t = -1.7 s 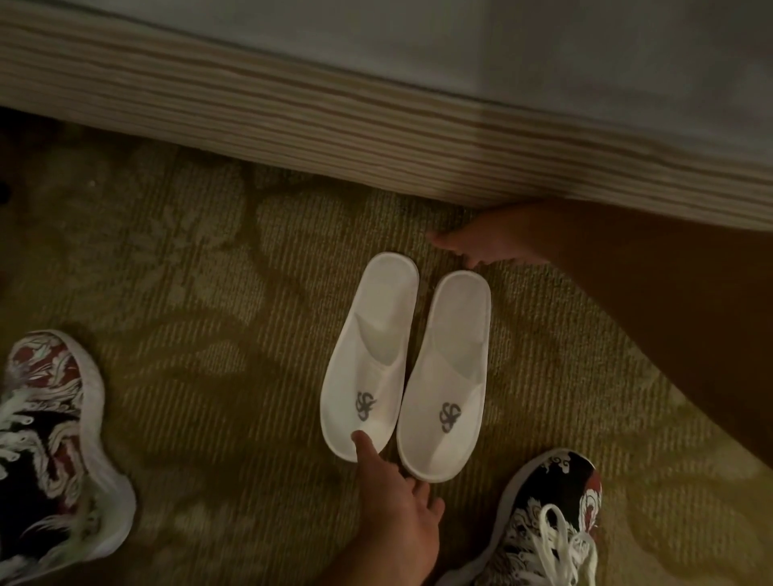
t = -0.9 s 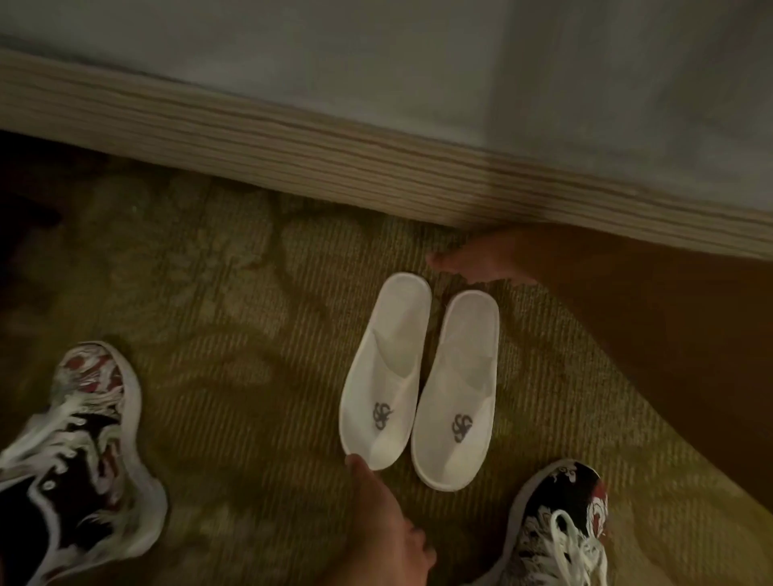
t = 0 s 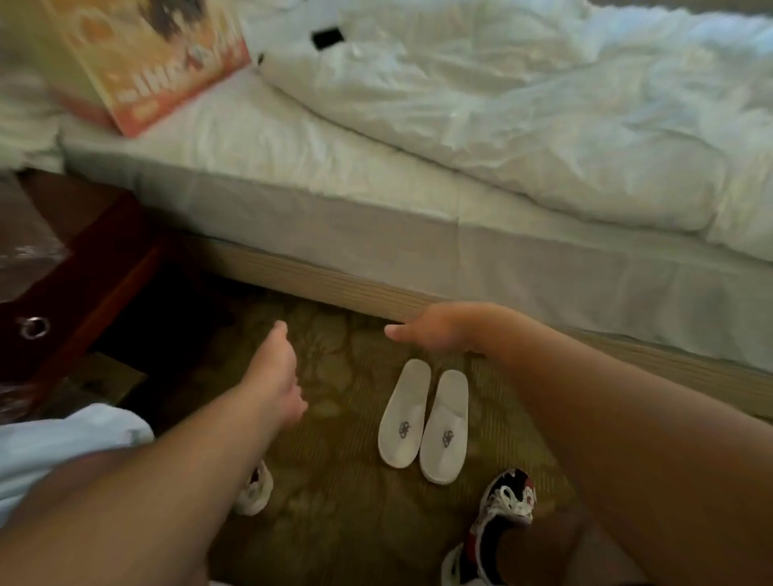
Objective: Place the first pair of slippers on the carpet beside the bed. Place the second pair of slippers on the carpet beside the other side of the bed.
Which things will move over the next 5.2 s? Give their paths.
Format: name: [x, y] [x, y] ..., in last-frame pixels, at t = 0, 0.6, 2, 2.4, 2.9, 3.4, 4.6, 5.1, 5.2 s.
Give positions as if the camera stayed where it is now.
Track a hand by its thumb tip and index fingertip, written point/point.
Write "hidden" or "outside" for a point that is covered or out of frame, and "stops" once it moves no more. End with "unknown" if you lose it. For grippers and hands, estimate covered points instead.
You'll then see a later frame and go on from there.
left hand: [286, 322]/[288, 357] [15, 303]/[94, 338] outside outside outside outside outside unknown
right hand: [381, 325]/[412, 328] [297, 390]/[366, 312] outside outside outside outside unknown

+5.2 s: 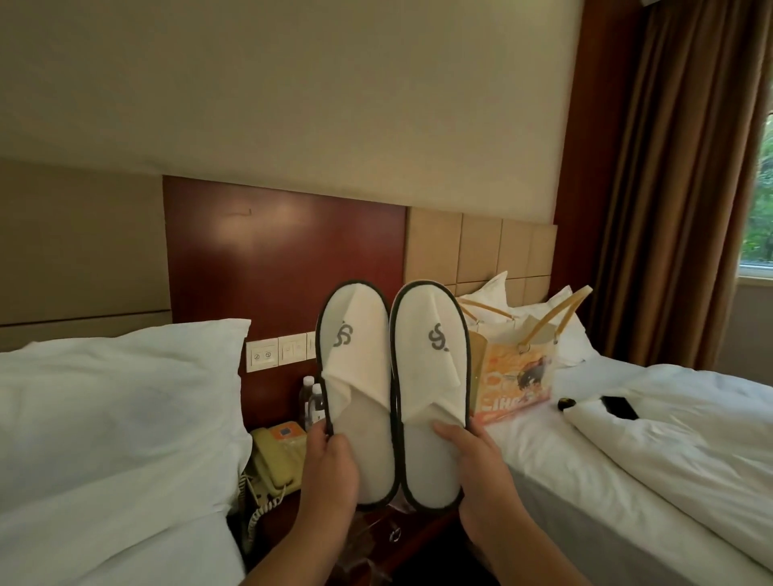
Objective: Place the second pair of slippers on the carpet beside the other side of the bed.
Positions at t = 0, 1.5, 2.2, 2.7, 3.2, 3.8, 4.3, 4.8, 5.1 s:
white slipper with dark trim: [359, 394] [394, 414] [353, 398] [350, 399] [369, 389] [372, 397] [388, 422] [430, 529] [432, 527]
white slipper with dark trim: [431, 394] [426, 411] [442, 395] [465, 390] [463, 391] [468, 395] [486, 421] [448, 416] [445, 415]
left hand: [336, 436]/[341, 416] [402, 396]/[419, 365] [366, 398]/[367, 378] [358, 432]/[360, 408] [381, 425]/[356, 381] [384, 431]/[377, 403] [411, 453]/[413, 416] [348, 394]/[335, 380] [331, 426]/[347, 446]
right hand: [428, 430]/[431, 411] [417, 388]/[413, 350] [435, 407]/[436, 386] [447, 425]/[446, 404] [442, 425]/[434, 421] [410, 437]/[442, 426] [417, 432]/[452, 389] [451, 466]/[413, 447] [447, 473]/[413, 451]

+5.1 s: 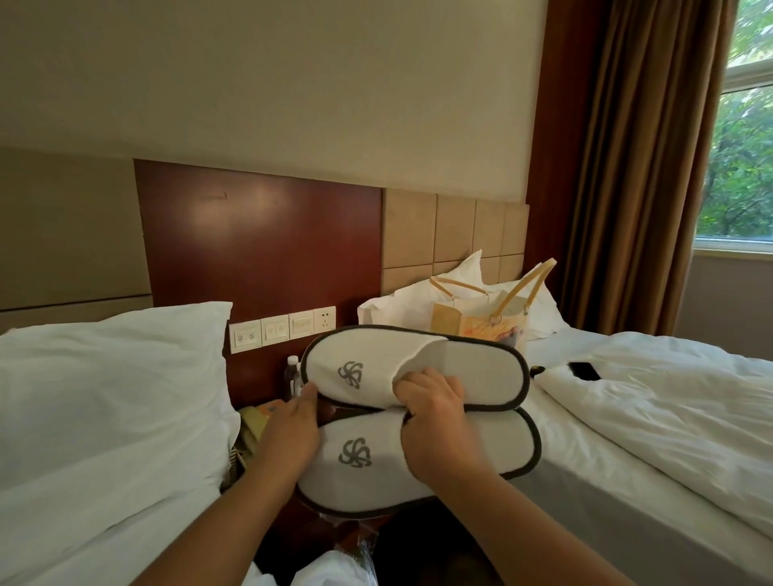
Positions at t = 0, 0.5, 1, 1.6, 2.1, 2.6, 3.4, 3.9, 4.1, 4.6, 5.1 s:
white slipper with dark trim: [405, 462] [420, 467] [425, 476] [460, 455] [592, 415] [737, 271] outside hidden hidden hidden hidden
white slipper with dark trim: [414, 367] [412, 369] [424, 375] [457, 367] [590, 349] [743, 217] outside hidden hidden hidden hidden
left hand: [313, 383]/[328, 402] [298, 383]/[328, 400] [306, 379]/[323, 404] [354, 364]/[371, 379] [502, 333]/[512, 353] [640, 214]/[650, 238] outside outside unknown
right hand: [416, 413]/[386, 397] [405, 409]/[390, 398] [397, 415]/[390, 397] [464, 394]/[448, 379] [599, 369]/[588, 357] [757, 238]/[757, 220] outside unknown

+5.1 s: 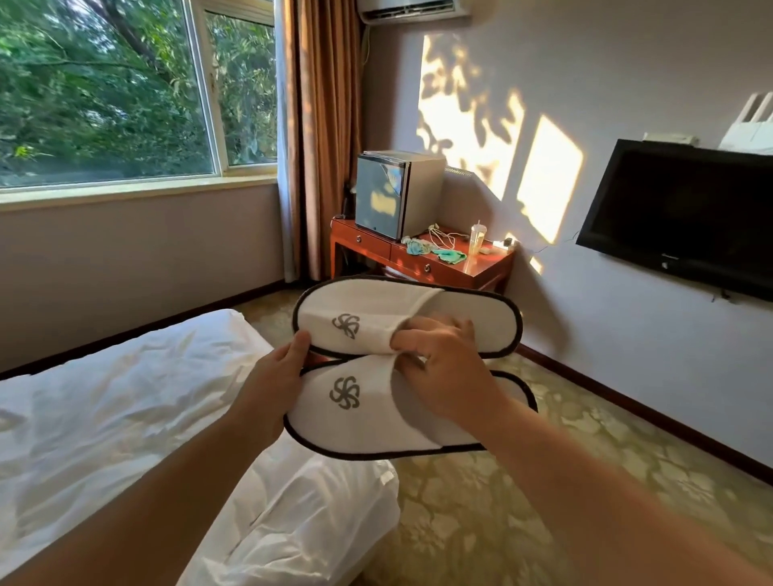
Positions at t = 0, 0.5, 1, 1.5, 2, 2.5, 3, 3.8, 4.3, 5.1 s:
white slipper with dark trim: [401, 410] [426, 357] [458, 315] [430, 288] [389, 247] [350, 212] [316, 212] [256, 197] [217, 190] [134, 207]
white slipper with dark trim: [407, 317] [435, 297] [457, 269] [425, 246] [379, 212] [375, 203] [300, 189] [239, 175] [197, 172] [105, 189]
left hand: [304, 329]/[328, 351] [368, 286]/[378, 310] [410, 267]/[419, 287] [386, 248]/[396, 262] [352, 212]/[359, 223] [317, 171]/[311, 184] [289, 175]/[290, 190] [230, 160]/[229, 176] [188, 170]/[193, 177] [95, 195]/[99, 206]
right hand: [399, 353]/[379, 345] [432, 305]/[424, 292] [466, 273]/[466, 267] [438, 246]/[442, 244] [398, 209]/[391, 214] [361, 180]/[359, 184] [315, 182]/[316, 185] [251, 171]/[250, 175] [208, 168]/[208, 169] [143, 187]/[131, 190]

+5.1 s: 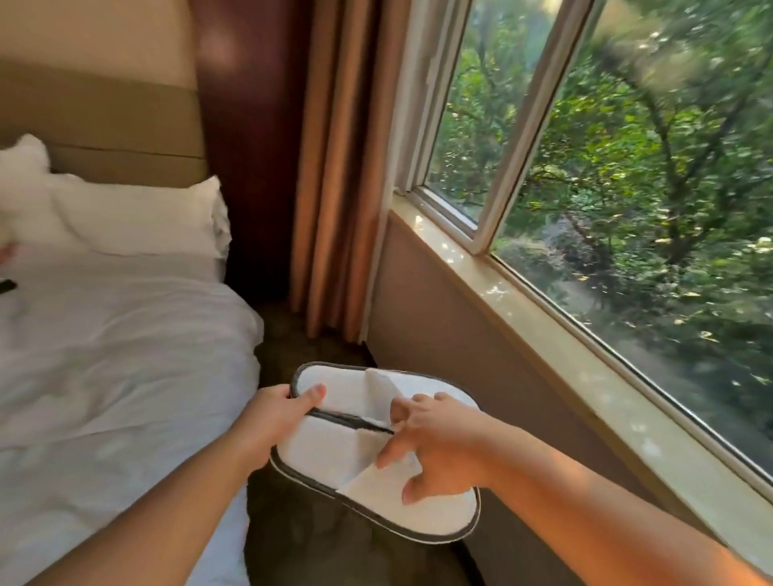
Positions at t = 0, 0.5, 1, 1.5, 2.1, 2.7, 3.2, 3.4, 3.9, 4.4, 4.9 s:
white slipper with dark trim: [372, 480] [355, 441] [335, 458] [342, 500] [320, 538] [286, 562] stops
white slipper with dark trim: [380, 395] [338, 376] [317, 398] [329, 450] [307, 499] [282, 522] [277, 528] [279, 528] [280, 528] [276, 521] [274, 522]
left hand: [323, 382]/[312, 400] [297, 383]/[289, 399] [268, 410]/[260, 420] [298, 476]/[274, 473] [292, 536]/[266, 537] [250, 533]/[241, 535] [246, 525]/[243, 532] [241, 515]/[235, 527] [244, 507]/[241, 526] [232, 510]/[233, 525] [232, 507]/[227, 521]
right hand: [399, 493]/[369, 459] [389, 408]/[364, 395] [346, 425]/[328, 417] [348, 468]/[336, 465] [325, 505]/[315, 508] [293, 531]/[288, 533] [278, 509]/[281, 506] [301, 478]/[307, 490] [304, 486]/[314, 499] [302, 486]/[311, 494] [299, 484]/[307, 494]

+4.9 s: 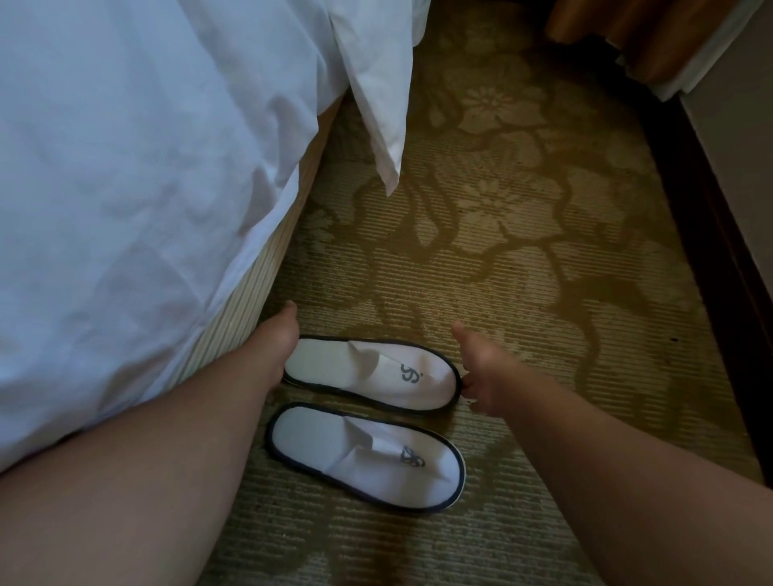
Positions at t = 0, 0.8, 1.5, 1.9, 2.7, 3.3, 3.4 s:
left hand: [290, 294]/[283, 319] [291, 300]/[284, 329] [304, 359]/[268, 404] [297, 356]/[265, 390] [297, 350]/[269, 388] [294, 340]/[267, 383] [294, 338]/[273, 382]
right hand: [453, 324]/[459, 353] [459, 328]/[470, 357] [463, 395]/[472, 433] [458, 391]/[454, 419] stops

